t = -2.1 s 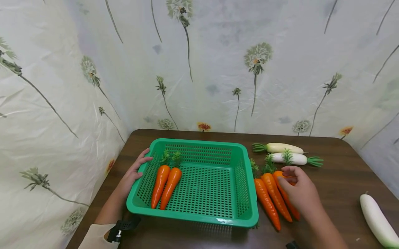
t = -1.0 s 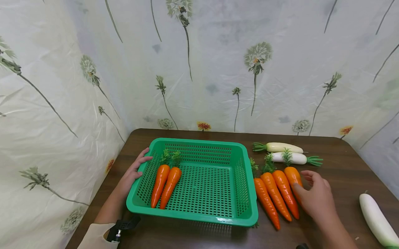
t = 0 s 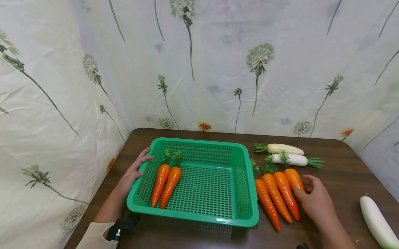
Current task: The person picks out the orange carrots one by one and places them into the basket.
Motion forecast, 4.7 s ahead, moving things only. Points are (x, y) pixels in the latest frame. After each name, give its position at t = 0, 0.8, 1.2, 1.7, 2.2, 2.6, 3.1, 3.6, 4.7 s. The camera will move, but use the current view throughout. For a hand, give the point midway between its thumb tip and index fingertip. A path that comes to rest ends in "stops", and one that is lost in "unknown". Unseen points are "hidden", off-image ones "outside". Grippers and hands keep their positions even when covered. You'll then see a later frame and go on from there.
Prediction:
orange carrot with green leaves: (296, 185) (296, 186) (297, 185) (296, 185) (296, 183) (290, 182) (278, 180) (270, 174) (243, 166)
right hand: (303, 177) (303, 177) (304, 177) (303, 176) (301, 174) (296, 173) (285, 170) (276, 162) (249, 152)

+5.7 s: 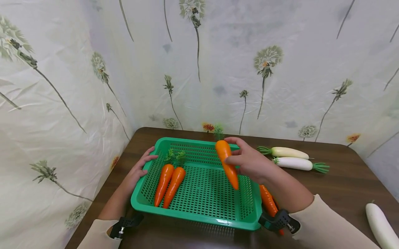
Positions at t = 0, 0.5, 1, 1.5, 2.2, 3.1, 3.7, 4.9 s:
orange carrot with green leaves: (227, 162) (215, 161) (204, 164) (198, 166) (196, 174) (195, 180) (191, 188) (192, 188)
right hand: (231, 149) (221, 149) (210, 152) (204, 154) (202, 162) (200, 168) (200, 168) (202, 161)

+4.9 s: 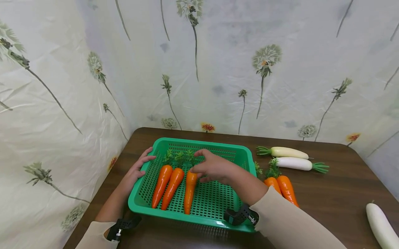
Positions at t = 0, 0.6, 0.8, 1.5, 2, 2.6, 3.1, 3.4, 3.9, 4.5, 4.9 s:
right hand: (200, 161) (205, 162) (210, 162) (226, 164) (235, 162) (255, 158) (266, 161) (273, 168) (281, 170) (288, 176) (295, 178)

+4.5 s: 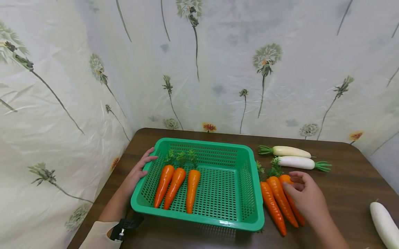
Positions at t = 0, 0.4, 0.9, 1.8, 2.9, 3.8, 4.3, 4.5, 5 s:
right hand: (290, 175) (298, 177) (299, 181) (297, 183) (295, 183) (296, 180) (295, 179) (294, 179) (291, 178)

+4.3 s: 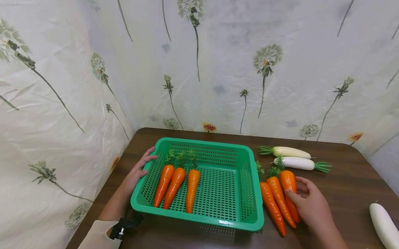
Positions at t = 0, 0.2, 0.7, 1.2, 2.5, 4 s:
orange carrot with green leaves: (290, 190) (288, 189) (285, 189) (275, 188) (253, 170) (217, 163)
right hand: (295, 180) (294, 179) (291, 178) (282, 177) (258, 155) (222, 150)

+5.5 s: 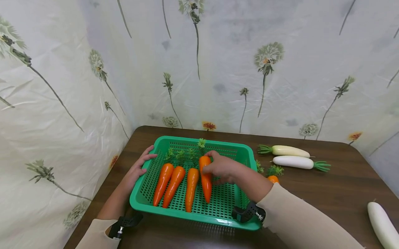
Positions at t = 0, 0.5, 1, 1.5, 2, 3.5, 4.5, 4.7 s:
orange carrot with green leaves: (206, 176) (206, 181) (206, 183) (205, 187) stops
right hand: (210, 163) (211, 167) (211, 168) (210, 171) (212, 164) (236, 168) (265, 165) (267, 168)

